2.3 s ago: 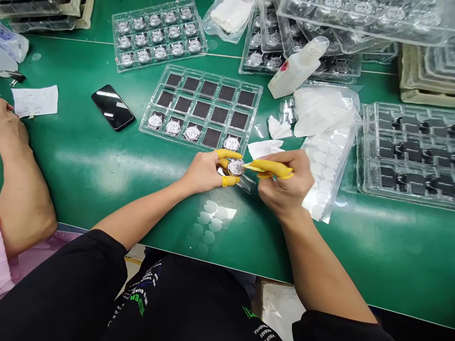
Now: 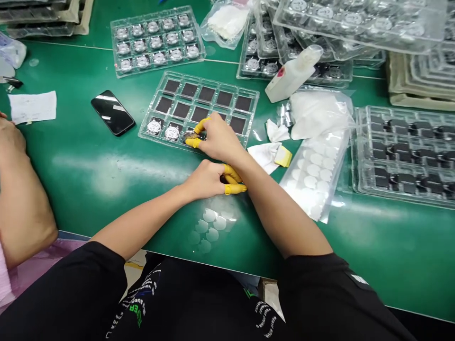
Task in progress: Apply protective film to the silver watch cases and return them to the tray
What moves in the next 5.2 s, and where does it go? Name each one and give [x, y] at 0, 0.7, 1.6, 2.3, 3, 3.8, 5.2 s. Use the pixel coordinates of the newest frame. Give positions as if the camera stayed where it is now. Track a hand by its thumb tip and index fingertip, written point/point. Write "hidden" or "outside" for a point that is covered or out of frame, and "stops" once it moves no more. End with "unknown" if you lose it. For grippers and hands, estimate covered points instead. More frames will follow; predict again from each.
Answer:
silver watch case: [191, 136] [241, 177] [238, 171] [238, 172] [237, 170] [237, 173] [239, 169]
white wiping cloth: [264, 155] [264, 155] [308, 171] [334, 43] [337, 40] [254, 180] [273, 159]
left hand: [242, 190]/[240, 187] [241, 190]/[245, 166] [238, 186]/[241, 164] [235, 185]/[241, 165] [236, 184]/[240, 163] stops
right hand: [191, 142]/[196, 135] [238, 178]/[245, 156] [318, 139]/[312, 148] [310, 46]/[324, 44] [318, 47]/[325, 35] [244, 171]/[242, 170] [260, 175]/[255, 172]

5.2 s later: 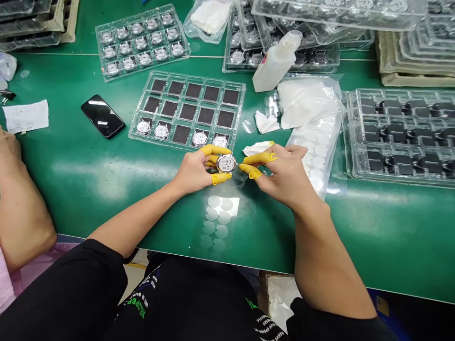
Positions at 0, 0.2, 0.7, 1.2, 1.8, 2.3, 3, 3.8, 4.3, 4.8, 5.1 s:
yellow and white scraper card: [268, 150] [268, 150] [268, 150] [268, 150] [268, 150] [270, 150] [271, 150] [236, 165] [250, 156] [241, 167] [236, 159]
right hand: [249, 167]/[243, 165] [251, 168]/[246, 171] [228, 166]/[231, 165] [227, 165]/[232, 164] [225, 165]/[229, 165] [265, 139]/[259, 160] [266, 158]/[277, 157] [237, 167]/[228, 169] [255, 154]/[249, 156] [248, 170]/[241, 172] [245, 165]/[241, 168]

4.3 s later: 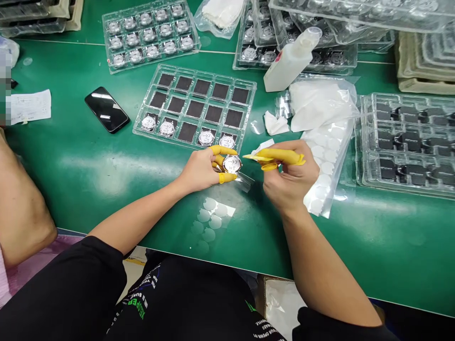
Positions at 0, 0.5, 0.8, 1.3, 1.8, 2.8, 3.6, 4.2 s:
silver watch case: [232, 164] [232, 164] [230, 166] [235, 165] [219, 154] [184, 133] stops
silver watch case: [166, 127] [166, 127] [166, 127] [166, 127] [166, 127] [235, 162] [231, 162] [230, 163]
yellow and white scraper card: [257, 157] [247, 168] [242, 159] [283, 150] [293, 151] stops
white wiping cloth: [264, 147] [264, 147] [264, 147] [264, 147] hidden hidden [261, 154] [252, 164]
left hand: [235, 180]/[235, 157] [233, 179]/[234, 156] [231, 179]/[235, 158] [234, 181]/[240, 157] [241, 185]/[239, 169] [243, 183]/[240, 158] [234, 178]/[236, 154] [234, 177]/[234, 154]
right hand: [265, 156]/[258, 157] [256, 172]/[249, 174] [252, 167]/[248, 169] [264, 155]/[264, 151] unknown

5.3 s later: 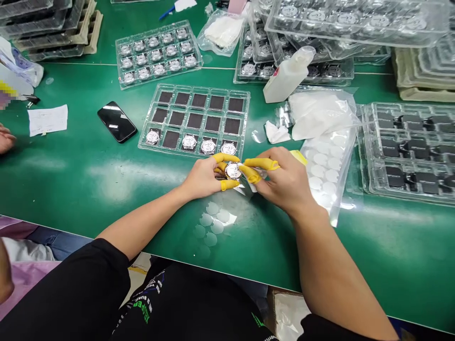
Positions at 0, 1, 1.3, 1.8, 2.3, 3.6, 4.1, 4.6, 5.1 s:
white wiping cloth: [251, 177] [242, 181] [242, 178] [268, 168] [273, 164] stops
right hand: [241, 170]/[242, 168] [242, 172]/[242, 172] [240, 170]/[240, 170] [265, 162]/[260, 155] [251, 179]/[247, 180] [239, 171]/[240, 172] [242, 171]/[241, 172] [295, 151]/[305, 153] [282, 156]/[287, 160]

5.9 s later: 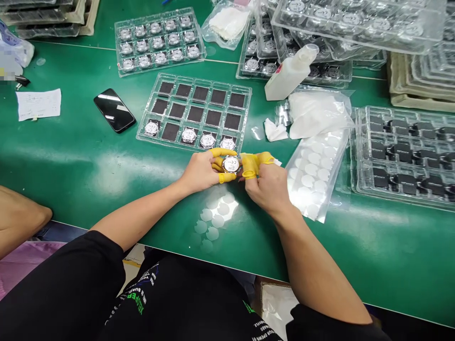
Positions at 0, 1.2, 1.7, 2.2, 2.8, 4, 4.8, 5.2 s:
silver watch case: [230, 164] [229, 169] [231, 167] [229, 163] [231, 165] [171, 131] stops
silver watch case: [151, 128] [151, 128] [151, 128] [151, 128] [151, 128] [151, 128] [207, 130] [240, 174]
yellow and white scraper card: [250, 161] [241, 168] [243, 166] [246, 167] [245, 174] hidden hidden hidden
left hand: [234, 181]/[236, 156] [231, 181]/[236, 160] [232, 181]/[238, 160] [236, 180]/[236, 156] [234, 179]/[235, 156] [225, 178]/[231, 171] [235, 177]/[229, 166] [237, 190]/[242, 163]
right hand: [246, 170]/[246, 175] [250, 164]/[240, 173] [255, 165]/[244, 171] [255, 165]/[242, 168] [254, 171]/[243, 174] [176, 128]/[176, 127] [194, 130]/[206, 114] [232, 179]/[244, 149]

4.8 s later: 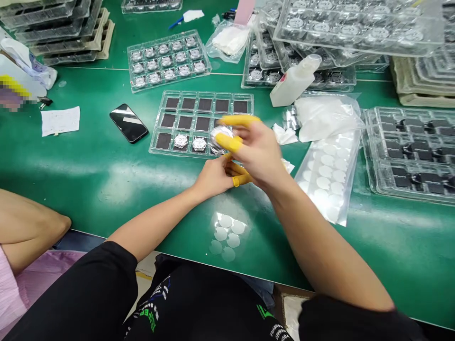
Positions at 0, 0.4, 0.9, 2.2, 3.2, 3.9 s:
silver watch case: [222, 136] [255, 178] [246, 169] stops
yellow and white scraper card: hidden hidden [274, 169] [289, 145] stops
white wiping cloth: [287, 166] hidden hidden [267, 181] [269, 171] [281, 170]
left hand: [250, 182]/[243, 171] [253, 194]/[256, 167] [251, 185]/[248, 161] [249, 186]/[247, 163] [251, 187]/[249, 164] [254, 185]/[249, 160]
right hand: [211, 137]/[220, 122] [249, 183]/[257, 154] [275, 176]/[271, 167] [252, 169]/[249, 170] [264, 162]/[260, 162] [271, 175]/[265, 174]

